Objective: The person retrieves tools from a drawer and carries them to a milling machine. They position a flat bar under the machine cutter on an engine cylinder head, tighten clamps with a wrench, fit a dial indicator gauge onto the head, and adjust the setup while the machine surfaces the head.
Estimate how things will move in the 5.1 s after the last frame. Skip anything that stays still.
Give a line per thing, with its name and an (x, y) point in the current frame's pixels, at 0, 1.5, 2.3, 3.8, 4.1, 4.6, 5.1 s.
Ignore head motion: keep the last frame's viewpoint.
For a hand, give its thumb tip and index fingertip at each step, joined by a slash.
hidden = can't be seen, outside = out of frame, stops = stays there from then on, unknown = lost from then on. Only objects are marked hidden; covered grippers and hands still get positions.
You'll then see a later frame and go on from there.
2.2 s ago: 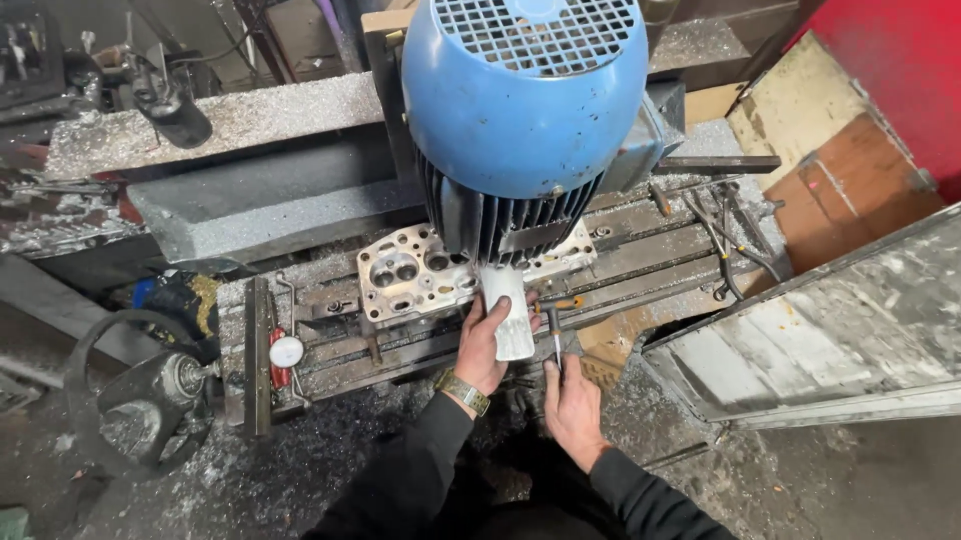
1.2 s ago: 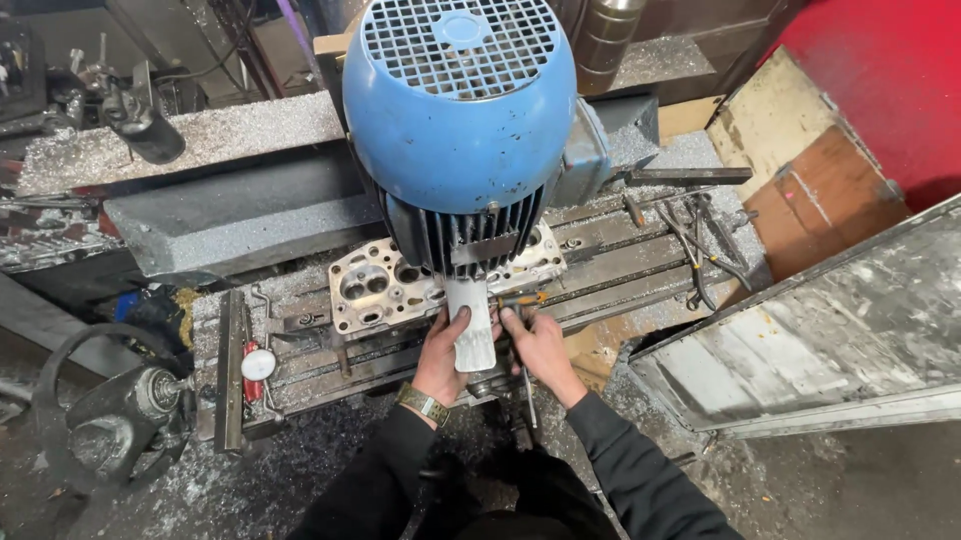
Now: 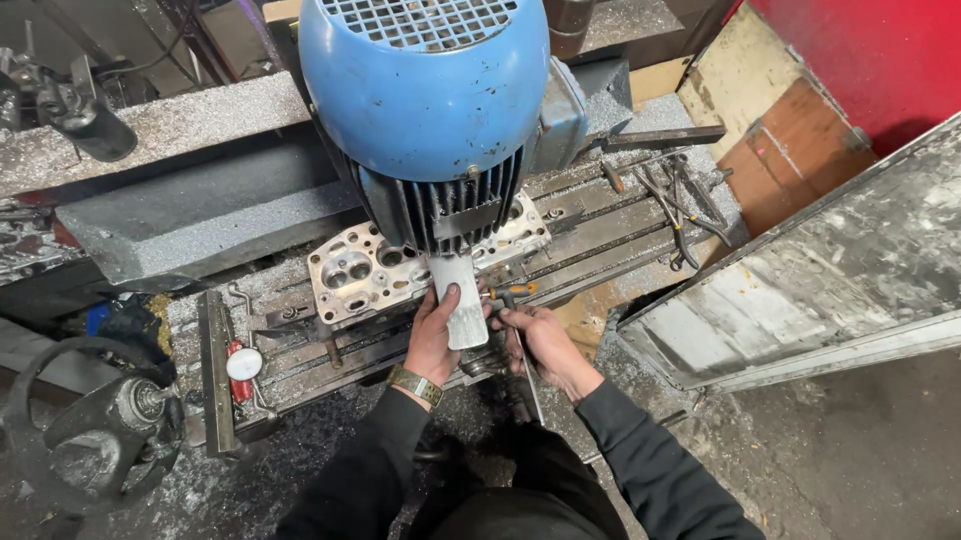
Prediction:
T-handle wrench with orange and black grip: (518, 339) (533, 358) (529, 348) (526, 349) (530, 345) (529, 335) (514, 339)
right hand: (507, 310)/(497, 326) (532, 316)/(519, 336) (515, 323)/(515, 351) (510, 319)/(521, 338) (507, 315)/(507, 338) (516, 356)/(529, 351) (498, 343)/(504, 336)

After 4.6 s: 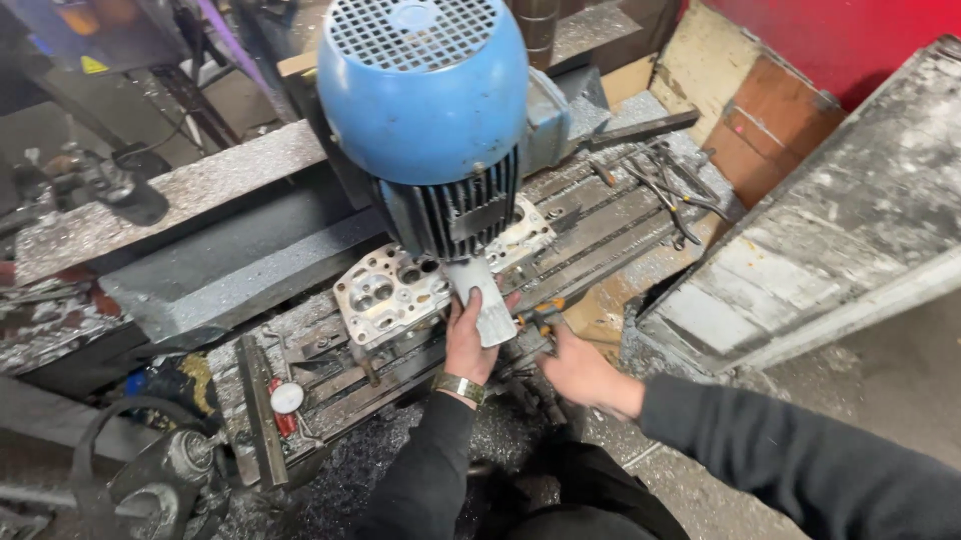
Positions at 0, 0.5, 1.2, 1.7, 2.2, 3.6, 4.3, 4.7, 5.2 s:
T-handle wrench with orange and black grip: (550, 336) (536, 343) (617, 277) (584, 281) (576, 269) (558, 274) (553, 274) (564, 264) (563, 260)
flat silver cutter bar: (482, 301) (481, 320) (485, 313) (478, 319) (478, 319) (487, 321) (483, 323) (498, 314) (495, 311)
left hand: (472, 290)/(470, 268) (471, 308)/(476, 288) (471, 307)/(482, 296) (469, 309)/(479, 298) (470, 309)/(475, 297) (477, 312)/(479, 293) (478, 314)/(478, 294) (489, 306)/(486, 287) (487, 303)/(496, 290)
right hand: (540, 357)/(552, 351) (522, 348)/(526, 341) (664, 229)/(624, 257) (627, 236)/(613, 264) (594, 254)/(593, 240) (594, 245)/(588, 249) (589, 244)/(590, 267) (602, 245)/(594, 220) (607, 253)/(599, 227)

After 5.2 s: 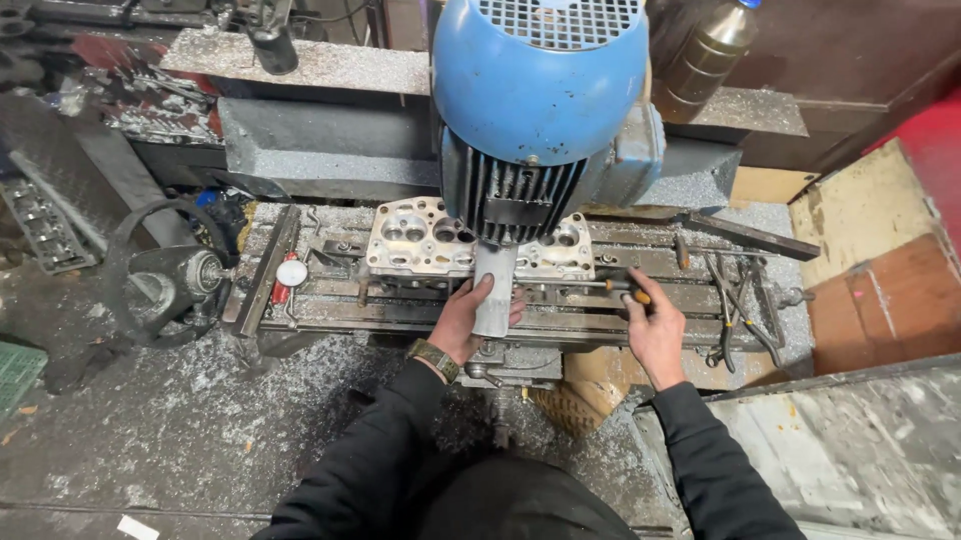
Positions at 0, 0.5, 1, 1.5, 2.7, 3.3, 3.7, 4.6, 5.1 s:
T-handle wrench with orange and black grip: (583, 283) (585, 284) (580, 324) (571, 329) (583, 326) (580, 327) (579, 319) (580, 322) (572, 321)
flat silver cutter bar: (493, 291) (492, 289) (489, 286) (488, 283) (488, 281) (486, 281) stops
left hand: (488, 279)/(506, 275) (486, 274)/(502, 271) (484, 273)/(503, 273) (482, 271)/(502, 272) (482, 271)/(501, 267) (477, 274)/(501, 269) (478, 271)/(501, 268) (474, 266)/(500, 266) (473, 265)/(498, 267)
right hand: (628, 300)/(634, 272) (640, 294)/(638, 278) (630, 321)/(622, 329) (623, 327)/(613, 339) (622, 344)/(629, 316) (627, 342)/(634, 318) (642, 331)/(633, 308) (631, 343)/(635, 318) (643, 337)/(635, 315)

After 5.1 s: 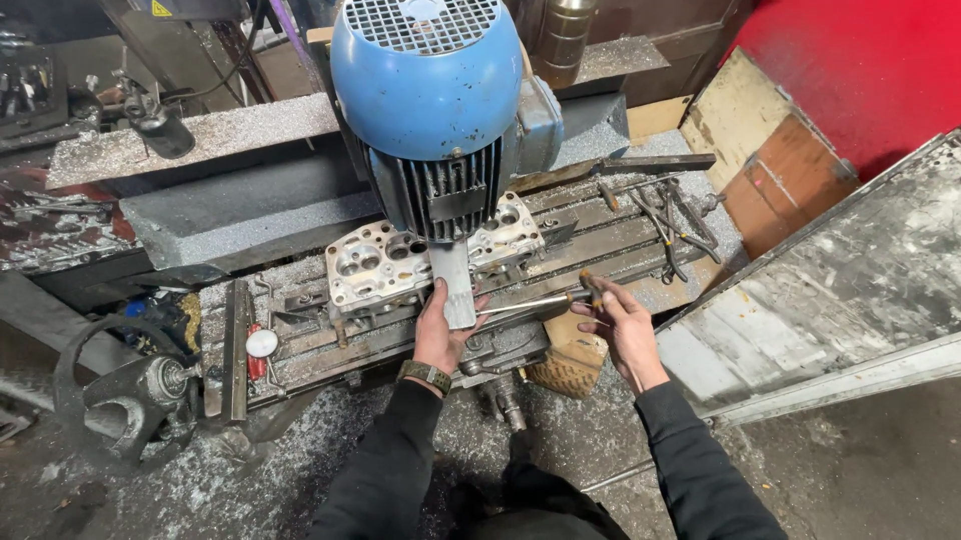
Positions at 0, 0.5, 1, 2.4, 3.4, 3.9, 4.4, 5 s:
T-handle wrench with orange and black grip: (544, 301) (547, 298) (546, 303) (544, 325) (550, 314) (560, 325) (474, 380) (328, 361)
left hand: (439, 281)/(461, 276) (440, 285)/(461, 281) (441, 288)/(463, 284) (433, 296)/(458, 298) (430, 298)/(453, 290) (393, 322)/(401, 309) (385, 302)/(391, 286) (316, 297)/(333, 289)
right hand: (609, 293)/(595, 277) (593, 296)/(588, 276) (595, 284)/(591, 270) (581, 347)/(573, 297) (593, 309)/(592, 322) (598, 335)/(599, 329) (506, 391)/(502, 395) (334, 371)/(337, 372)

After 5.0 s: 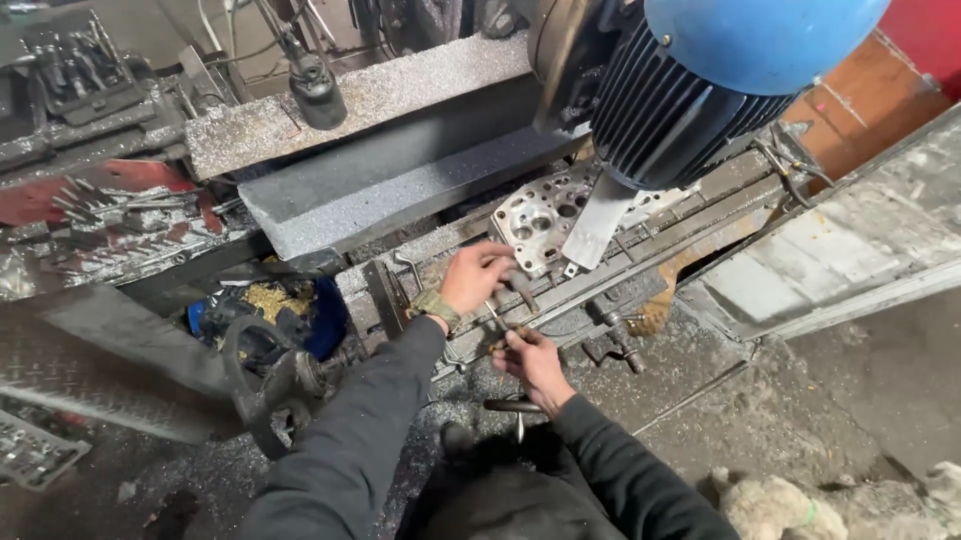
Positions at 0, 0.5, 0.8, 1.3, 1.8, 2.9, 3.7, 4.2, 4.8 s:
T-handle wrench with orange and black grip: (500, 326) (521, 335) (524, 325) (501, 300) hidden hidden hidden hidden hidden
round dial indicator gauge: (442, 316) (447, 315) (449, 315) (447, 290) (465, 268) (474, 276) (598, 246) (587, 256) (594, 266)
left hand: (509, 261)/(515, 251) (441, 311)/(444, 282) (453, 327)/(436, 284) (438, 310)/(439, 275) (332, 137)/(325, 117) (349, 157)/(339, 159) (518, 304)/(521, 279) (555, 286)/(555, 276) (565, 275)/(563, 260)
right hand: (513, 334)/(509, 335) (550, 354)/(546, 354) (536, 338)/(540, 330) (496, 315)/(503, 294) (457, 277)/(460, 241) (471, 248)/(463, 239) (601, 237)/(604, 223) (591, 254)/(602, 237) (588, 277)/(594, 255)

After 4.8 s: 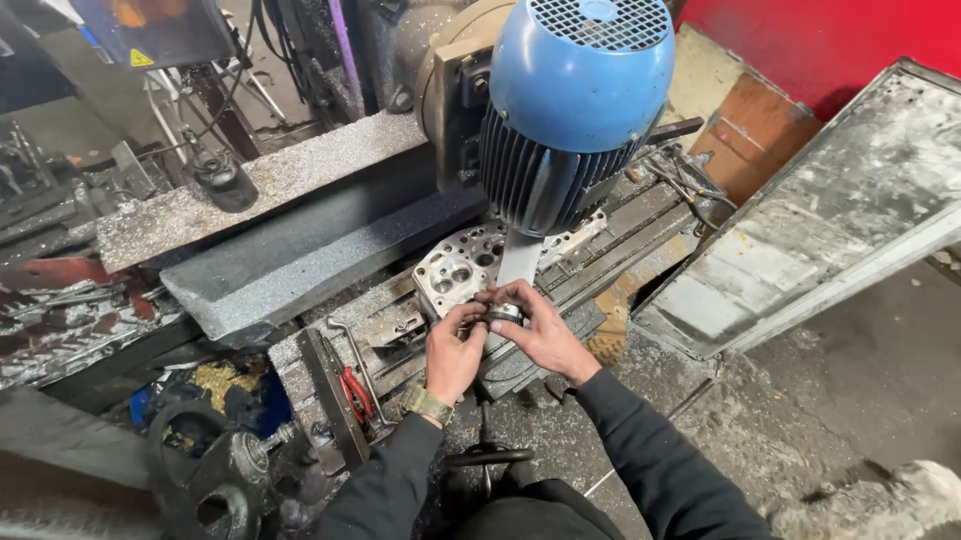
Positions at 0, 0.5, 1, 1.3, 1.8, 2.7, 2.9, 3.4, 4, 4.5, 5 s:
left hand: (481, 324)/(480, 309) (479, 331)/(482, 307) (458, 321)/(485, 309) (458, 339)/(478, 323) (477, 376)/(480, 350) (481, 340)/(481, 330) (482, 337)/(483, 326) (483, 336)/(484, 329) (482, 334)/(484, 324) (481, 335)/(484, 329) (489, 338)/(493, 339)
right hand: (493, 325)/(497, 304) (481, 335)/(487, 293) (467, 376)/(487, 367) (485, 386)/(504, 364) (496, 400)/(499, 388) (490, 353)/(494, 350) (490, 351)/(495, 348) (490, 351)/(495, 348) (483, 361)/(479, 375) (476, 360)/(479, 377) (484, 366)/(487, 369)

